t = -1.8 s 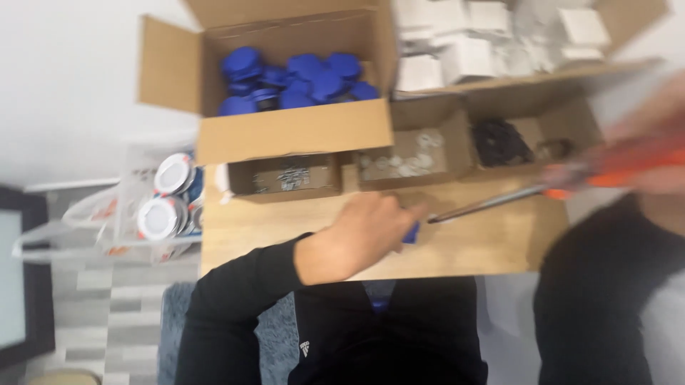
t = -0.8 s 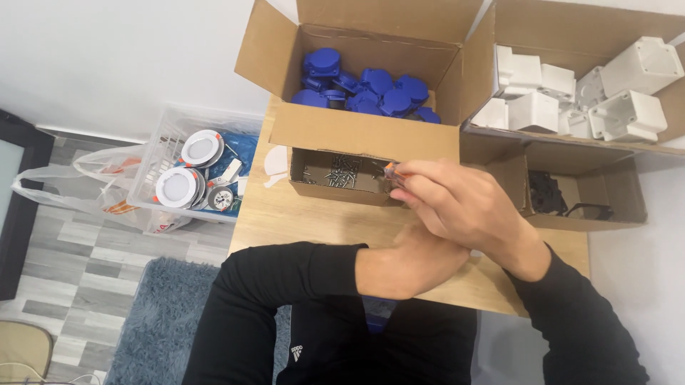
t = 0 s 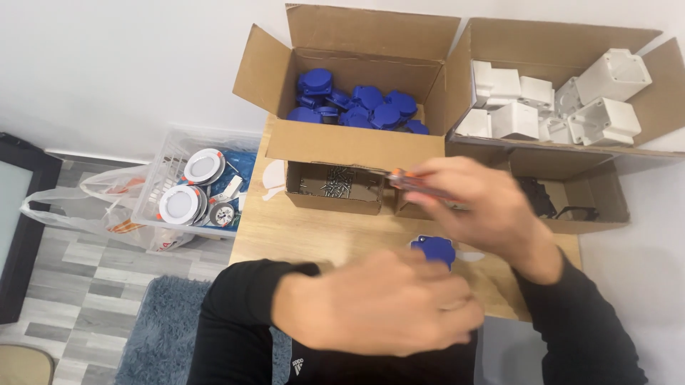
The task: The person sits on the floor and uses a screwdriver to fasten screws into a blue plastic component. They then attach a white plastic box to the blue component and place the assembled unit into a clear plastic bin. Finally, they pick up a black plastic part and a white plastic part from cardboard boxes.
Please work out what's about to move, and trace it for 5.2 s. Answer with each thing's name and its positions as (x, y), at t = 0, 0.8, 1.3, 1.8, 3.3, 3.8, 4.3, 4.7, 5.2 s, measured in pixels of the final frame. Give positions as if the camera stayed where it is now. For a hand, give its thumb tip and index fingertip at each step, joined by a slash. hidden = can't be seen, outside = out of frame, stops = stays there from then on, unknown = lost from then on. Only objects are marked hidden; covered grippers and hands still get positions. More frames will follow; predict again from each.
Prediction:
orange-handled screwdriver: (402, 181) (655, 151) (661, 148) (661, 145) (554, 257) (543, 239) (539, 226) (521, 213) (536, 219)
small metal screw: hidden (440, 119) (436, 127) (433, 129) (490, 267) (490, 250) (504, 245) (492, 248) (510, 247)
left hand: (470, 330)/(453, 312) (453, 141)/(455, 124) (445, 140)/(444, 137) (444, 142)/(437, 143) (401, 248)/(451, 259) (410, 272)/(433, 247) (419, 277)/(427, 250) stops
right hand: (410, 197)/(411, 183) outside outside outside (573, 276)/(562, 244) (560, 259)/(558, 223) (555, 230)/(546, 179) (482, 219)/(525, 190) (537, 234)/(540, 171)

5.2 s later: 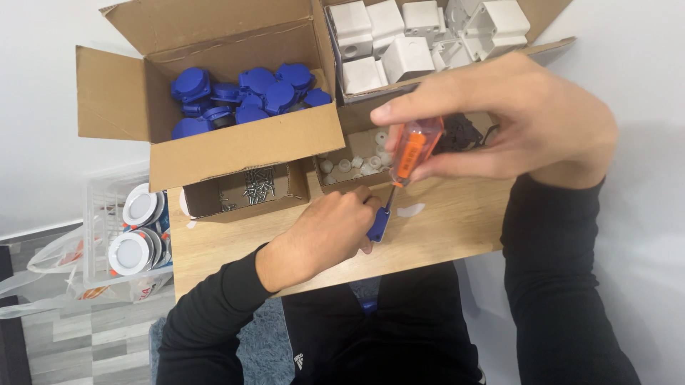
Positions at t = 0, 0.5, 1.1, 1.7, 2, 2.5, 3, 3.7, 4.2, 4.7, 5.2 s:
orange-handled screwdriver: (404, 172) (402, 169) (411, 161) (414, 177) (402, 169) (403, 179) (404, 174) (413, 175) (414, 176) (448, 181) (520, 146)
left hand: (365, 244)/(367, 215) (364, 242)/(366, 214) (363, 241)/(367, 213) (363, 243)/(364, 218) (362, 240)/(372, 207) (364, 241)/(366, 217) (364, 242)/(366, 214) (364, 242)/(365, 213) (365, 243)/(372, 209) (367, 246)/(366, 217) (368, 252)/(381, 216)
right hand: (416, 184)/(383, 120) (391, 206)/(369, 117) (392, 180)/(406, 134) (437, 174)/(388, 127) (387, 187)/(387, 132) (431, 170)/(380, 124) (392, 202)/(396, 139) (390, 204)/(410, 141) (402, 198)/(389, 146) (427, 172)/(453, 137) (577, 111)/(546, 122)

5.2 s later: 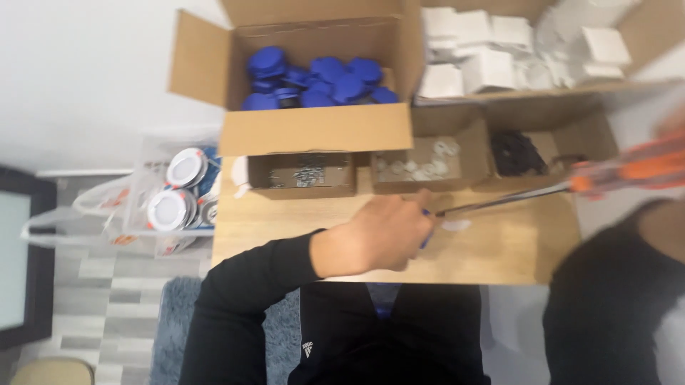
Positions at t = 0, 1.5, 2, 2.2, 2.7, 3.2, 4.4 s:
orange-handled screwdriver: (578, 184) (337, 165) (414, 176) (471, 212) (504, 265) (508, 289) (531, 286)
white socket box with blue lid: (425, 229) hidden (421, 228) (409, 245) (409, 245) (409, 245) (416, 244)
small metal screw: hidden hidden (306, 170) (331, 193) (351, 248) (355, 272) (440, 322)
left hand: (404, 257)/(425, 225) (419, 247)/(418, 242) (410, 264)/(432, 212) (406, 320)/(413, 265) (355, 266)/(346, 238) (363, 269)/(365, 258) (428, 273)/(432, 227)
right hand: (651, 159)/(612, 164) (345, 179)/(355, 174) (459, 194)/(479, 175) (558, 234)/(598, 224) (605, 298)/(642, 275) (606, 319)/(635, 300) (583, 274)/(638, 242)

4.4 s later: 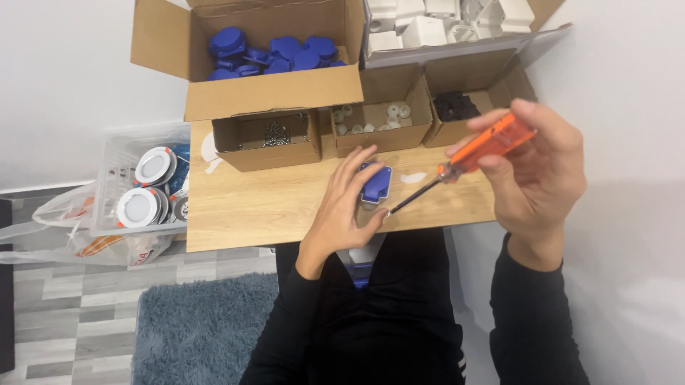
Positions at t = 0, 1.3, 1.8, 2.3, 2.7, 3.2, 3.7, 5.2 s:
orange-handled screwdriver: (453, 170) (430, 158) (427, 159) (430, 159) (431, 161) (430, 158) (425, 166) (420, 162)
small metal screw: (386, 216) (389, 199) stops
right hand: (489, 152)/(516, 109) (403, 150)/(463, 87) (436, 169)/(453, 95) (396, 184)/(452, 98) (433, 171)/(452, 104) (397, 182)/(444, 105) (433, 172)/(439, 112) (419, 152)/(425, 103)

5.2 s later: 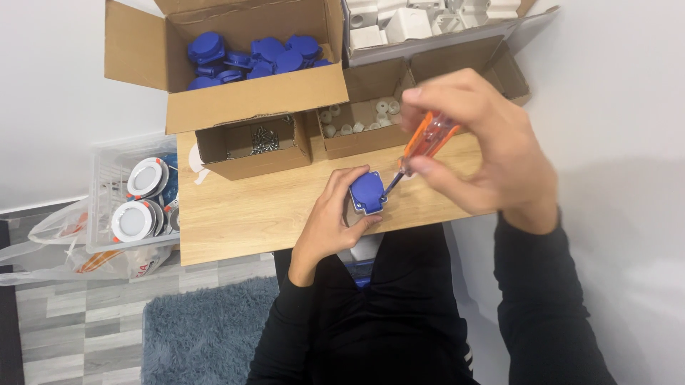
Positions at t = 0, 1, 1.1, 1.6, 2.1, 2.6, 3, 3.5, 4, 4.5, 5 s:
orange-handled screwdriver: (409, 161) (405, 159) (407, 159) (417, 150) (411, 163) (416, 160) (411, 179) (407, 173) (446, 163) (426, 170) (430, 177)
small metal screw: (382, 198) (383, 198) (382, 199) (382, 199) (382, 196) (381, 198) (380, 203) (382, 204) (379, 212) stops
right hand: (408, 151)/(410, 100) (420, 152)/(416, 86) (414, 164)/(417, 96) (378, 144)/(417, 98) (424, 164)/(414, 103) (381, 143)/(414, 116) (420, 177)/(398, 143) (399, 189)/(418, 123) (444, 133)/(530, 96) (404, 180)/(397, 142) (383, 175)/(379, 160)

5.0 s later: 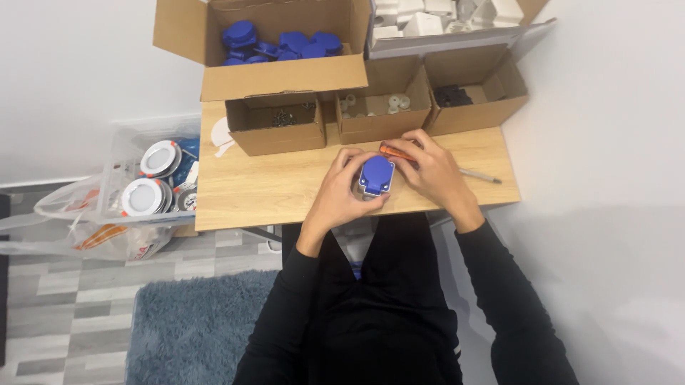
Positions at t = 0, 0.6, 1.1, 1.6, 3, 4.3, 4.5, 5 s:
orange-handled screwdriver: (433, 164) (442, 154) (423, 141) stops
white socket box with blue lid: (375, 178) (375, 177) (409, 75) outside outside outside outside outside
left hand: (386, 202)/(379, 154) (388, 197)/(383, 152) (409, 105)/(422, 44) outside (385, 9)/outside (378, 14)/outside (382, 3)/outside (380, 15)/outside
right hand: (391, 159)/(387, 144) (390, 163)/(388, 151) (523, 68)/(480, 78) outside (393, 27)/outside (388, 29)/outside (398, 34)/outside (380, 31)/outside

